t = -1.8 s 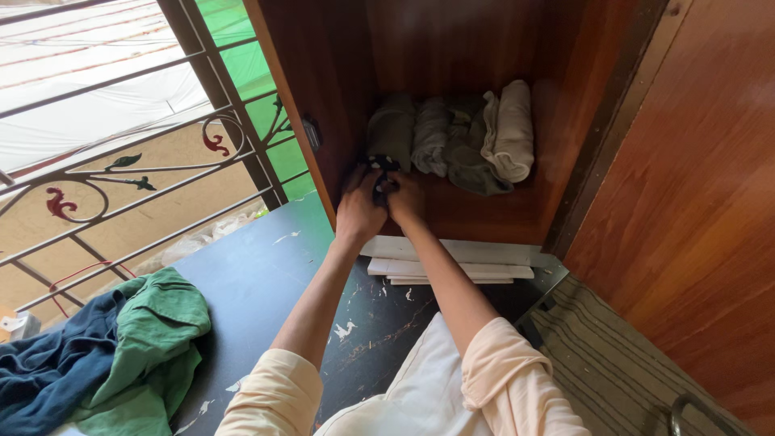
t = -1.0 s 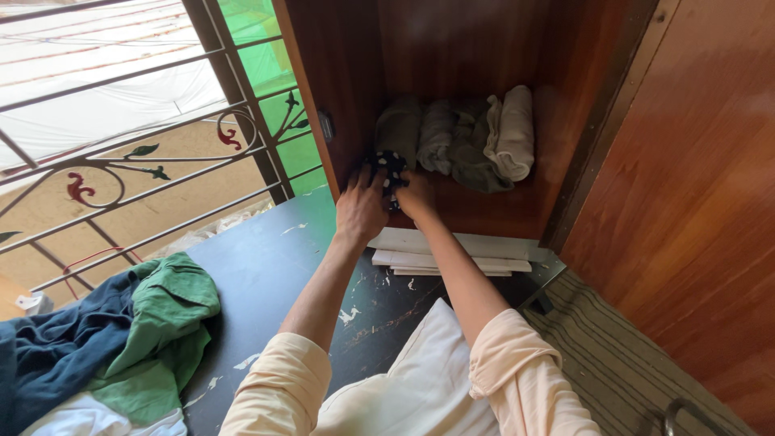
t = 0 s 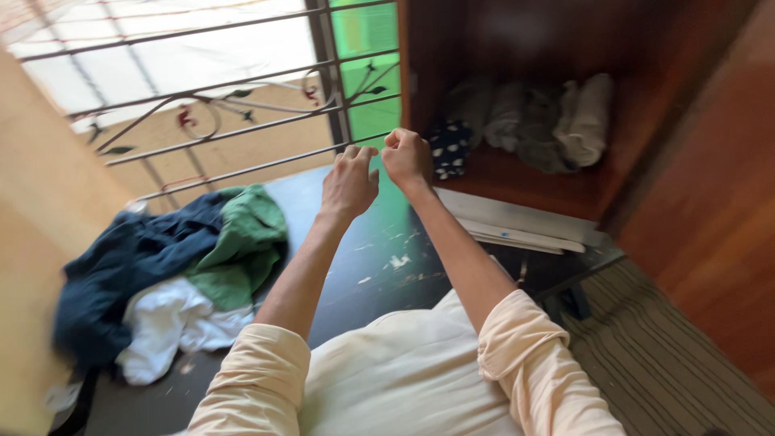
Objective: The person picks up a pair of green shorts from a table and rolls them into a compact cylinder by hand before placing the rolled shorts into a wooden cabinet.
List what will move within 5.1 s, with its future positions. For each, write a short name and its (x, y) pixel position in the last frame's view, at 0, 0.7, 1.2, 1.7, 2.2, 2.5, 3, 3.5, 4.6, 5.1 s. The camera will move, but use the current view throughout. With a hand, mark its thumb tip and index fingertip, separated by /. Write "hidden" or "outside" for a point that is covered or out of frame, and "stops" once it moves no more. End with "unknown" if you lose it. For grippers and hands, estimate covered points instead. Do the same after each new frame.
green shorts: (242, 242) (242, 242) (242, 242) (242, 242) (242, 242) (281, 213) (285, 221) (286, 220) (299, 213) (307, 215)
left hand: (376, 173)/(373, 151) (319, 256)/(322, 242) (314, 261)/(316, 244) (303, 268)/(304, 250) (298, 263)/(297, 247) (264, 228)/(268, 218) (256, 235)/(252, 214) (259, 228)/(238, 206) (245, 221)/(241, 210) (235, 203)/(237, 201)
right hand: (391, 147)/(388, 143) (354, 236)/(345, 229) (352, 259)/(341, 254) (343, 263)/(331, 257) (316, 221)/(307, 216) (306, 220)/(298, 216) (287, 231)/(281, 214) (281, 215)/(281, 211) (334, 137)/(323, 137) (349, 139)/(343, 139)

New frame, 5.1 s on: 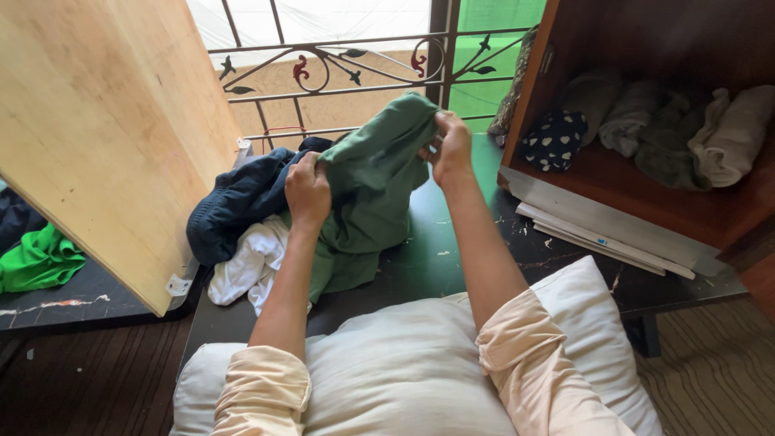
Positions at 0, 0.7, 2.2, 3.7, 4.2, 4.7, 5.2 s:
green shorts: (369, 188) (375, 217) (384, 247) (397, 209) (400, 205) (394, 235) (399, 238)
left hand: (323, 158)/(324, 157) (342, 154)/(350, 150) (370, 198)/(377, 185) (332, 182)/(327, 183) (321, 186)/(313, 181) (363, 178)/(361, 152) (364, 204)/(372, 191)
right hand: (442, 114)/(436, 113) (384, 159)/(369, 177) (368, 177)/(369, 172) (454, 124)/(449, 118) (452, 117)/(446, 106) (375, 155)/(370, 154) (373, 174)/(368, 161)

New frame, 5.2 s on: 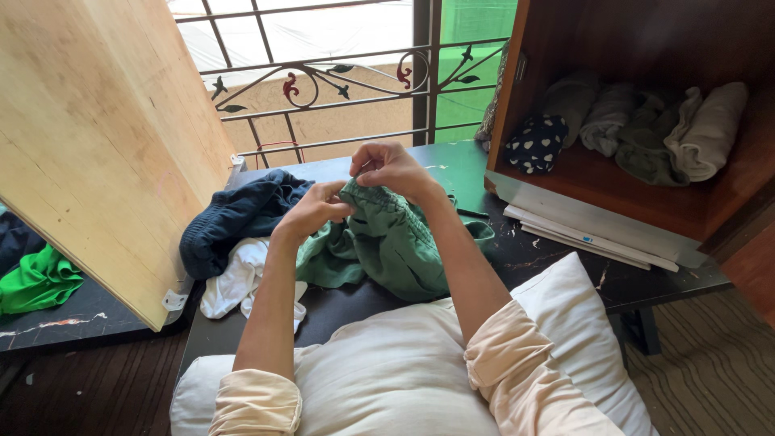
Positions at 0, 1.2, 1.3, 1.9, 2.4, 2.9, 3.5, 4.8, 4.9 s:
green shorts: (385, 240) (373, 240) (373, 238) (377, 237) (378, 249) (379, 237) (395, 210) (378, 217) (377, 216)
left hand: (353, 211)/(361, 198) (301, 202)/(322, 189) (309, 197)/(322, 190) (305, 210)/(314, 191) (336, 181)/(333, 171) (335, 208)/(336, 169) (300, 214)/(309, 203) (298, 192)/(294, 172) (294, 187)/(287, 172)
right hand: (360, 182)/(355, 169) (411, 206)/(403, 201) (410, 192)/(406, 189) (409, 169)/(409, 167) (361, 219)/(359, 192) (379, 159)/(369, 147) (480, 129)/(486, 119) (439, 165)/(446, 138) (439, 168)/(447, 142)

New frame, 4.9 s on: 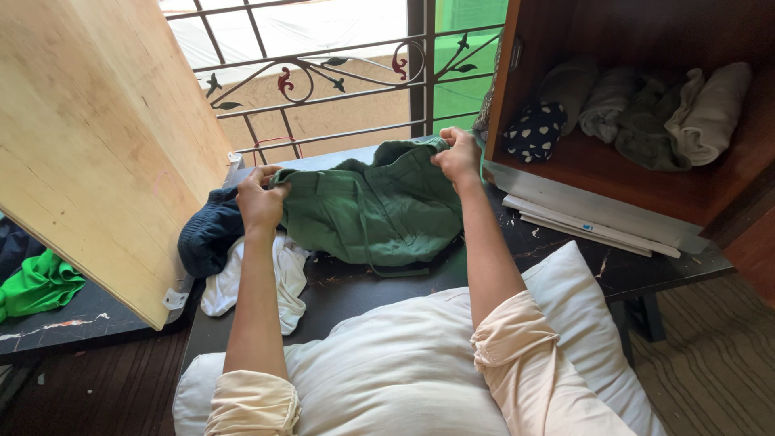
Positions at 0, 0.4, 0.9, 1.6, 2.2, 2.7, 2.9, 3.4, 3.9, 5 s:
green shorts: (373, 211) (370, 215) (365, 221) (369, 212) (353, 204) (367, 241) (368, 240) (363, 236) (360, 240) (351, 219)
left hand: (287, 184)/(280, 169) (278, 176)/(266, 171) (308, 202)/(292, 184) (299, 183)/(302, 174) (240, 132)/(280, 127) (284, 197)/(274, 194) (282, 193)/(288, 199) (300, 206)/(283, 168) (337, 251)/(331, 218) (407, 264)/(411, 227)
right hand: (434, 160)/(442, 133) (438, 180)/(435, 161) (437, 204)/(425, 181) (414, 149)/(412, 156) (441, 98)/(414, 103) (423, 168)/(425, 167) (432, 168)/(437, 163) (432, 170)/(437, 142) (397, 232)/(385, 218) (405, 207)/(397, 201)

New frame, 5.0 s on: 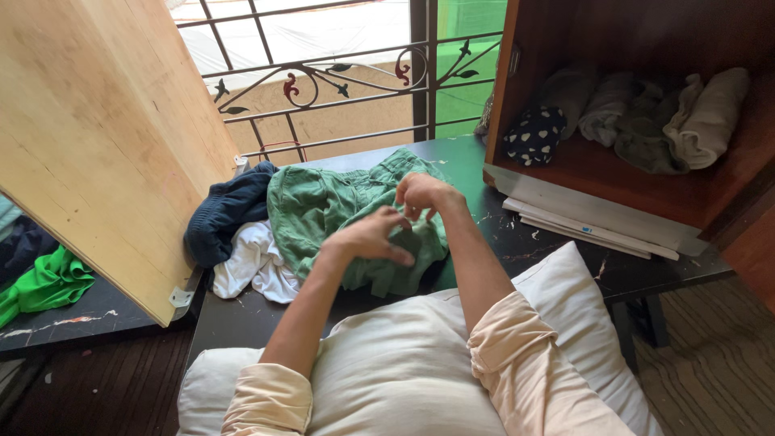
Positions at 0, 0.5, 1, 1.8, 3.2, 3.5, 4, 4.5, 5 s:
green shorts: (354, 218) (365, 223) (348, 211) (351, 209) (367, 220) (368, 226) (385, 227) stops
left hand: (408, 262)/(412, 226) (343, 203)/(351, 203) (401, 265)/(410, 218) (340, 193)/(346, 187) (349, 205)/(367, 185) (401, 249)/(425, 240) (368, 236)/(371, 234) (325, 251)/(331, 222) (313, 239)/(327, 216)
right hand: (407, 206)/(399, 201) (410, 234)/(404, 209) (408, 201)/(407, 194) (367, 213)/(379, 193) (468, 116)/(464, 103) (483, 142)/(469, 138) (427, 211)/(421, 191) (439, 221)/(436, 206) (429, 198)/(412, 190)

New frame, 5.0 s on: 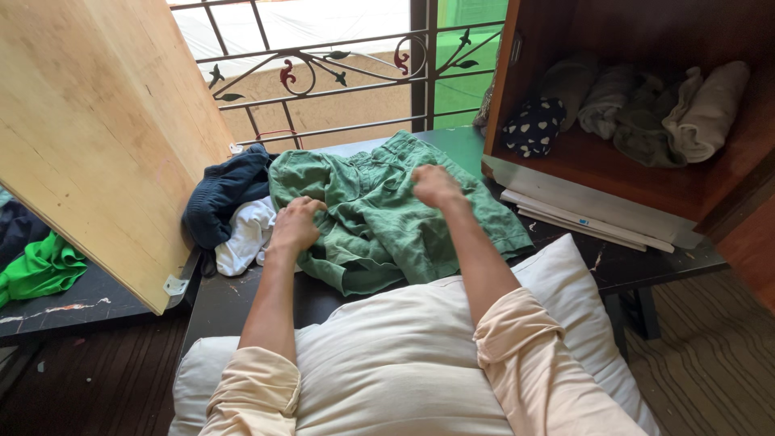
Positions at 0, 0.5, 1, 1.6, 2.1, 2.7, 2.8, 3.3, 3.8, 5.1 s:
left hand: (310, 228)/(324, 204) (331, 204)/(341, 200) (330, 210)/(336, 209) (348, 232)/(336, 181) (318, 207)/(318, 175) (239, 170)/(257, 152) (231, 168)/(248, 151) (266, 157)/(270, 155) (296, 187)/(301, 191) (333, 235)/(328, 212)
right hand: (427, 188)/(410, 179) (360, 261)/(358, 239) (363, 254)/(359, 255) (357, 159)/(358, 167) (362, 146)/(361, 146) (388, 168)/(382, 163) (388, 167)/(380, 155) (371, 184)/(354, 181) (351, 227)/(356, 233) (408, 239)/(392, 209)

